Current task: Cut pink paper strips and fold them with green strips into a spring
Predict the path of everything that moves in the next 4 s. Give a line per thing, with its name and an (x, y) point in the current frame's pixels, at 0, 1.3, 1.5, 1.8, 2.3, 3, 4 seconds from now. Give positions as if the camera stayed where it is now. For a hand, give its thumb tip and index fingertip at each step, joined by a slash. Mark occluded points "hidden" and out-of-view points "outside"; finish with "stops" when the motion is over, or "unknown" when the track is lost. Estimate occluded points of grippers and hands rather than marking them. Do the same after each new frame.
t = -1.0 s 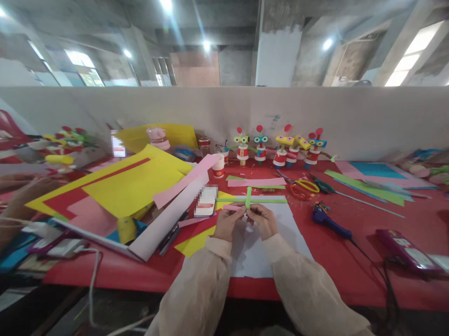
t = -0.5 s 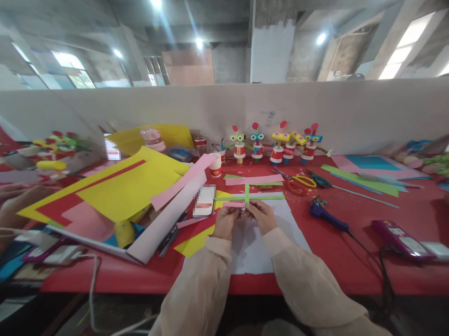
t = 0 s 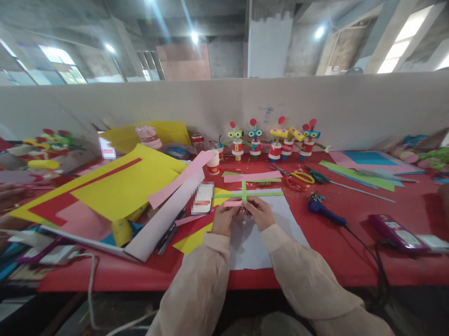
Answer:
right hand: (244, 203)/(243, 203) (239, 211)/(242, 207) (239, 211)/(241, 208) (242, 209)/(244, 209) (239, 209)/(242, 210) (245, 203)/(244, 205) (242, 206)/(242, 201)

